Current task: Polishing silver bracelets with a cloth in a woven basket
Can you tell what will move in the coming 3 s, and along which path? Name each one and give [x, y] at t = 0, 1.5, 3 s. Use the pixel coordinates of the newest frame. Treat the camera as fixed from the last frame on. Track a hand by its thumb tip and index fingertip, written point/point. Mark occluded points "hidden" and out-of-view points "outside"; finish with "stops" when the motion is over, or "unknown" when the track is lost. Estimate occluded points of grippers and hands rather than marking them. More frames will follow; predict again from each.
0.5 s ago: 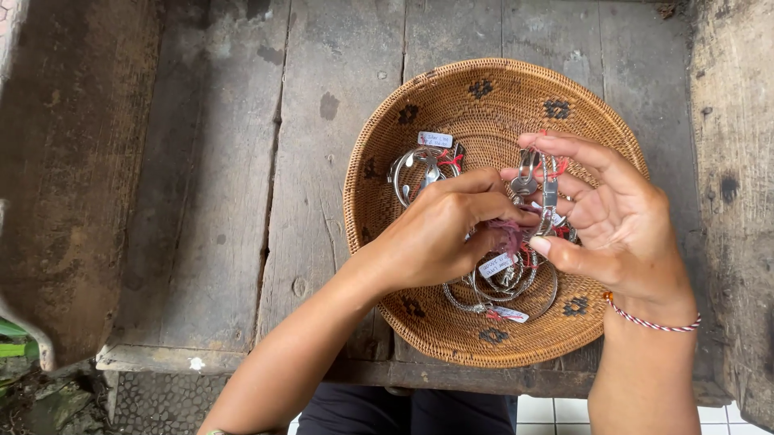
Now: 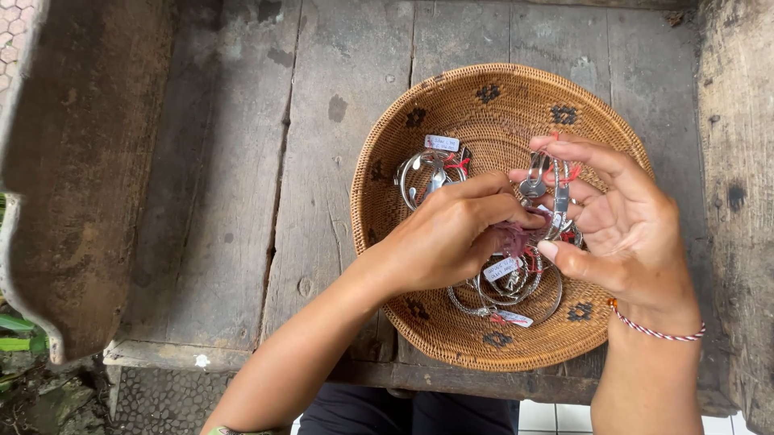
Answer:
bunch of silver bracelets: [548, 196] [552, 197] [542, 220]
purple polishing cloth: [514, 237] [525, 249] [513, 225]
left hand: [512, 237]/[538, 224] [525, 246]/[545, 236] [507, 232]/[543, 204]
right hand: [548, 251]/[558, 154] [557, 248]/[558, 150] [564, 217]/[524, 174]

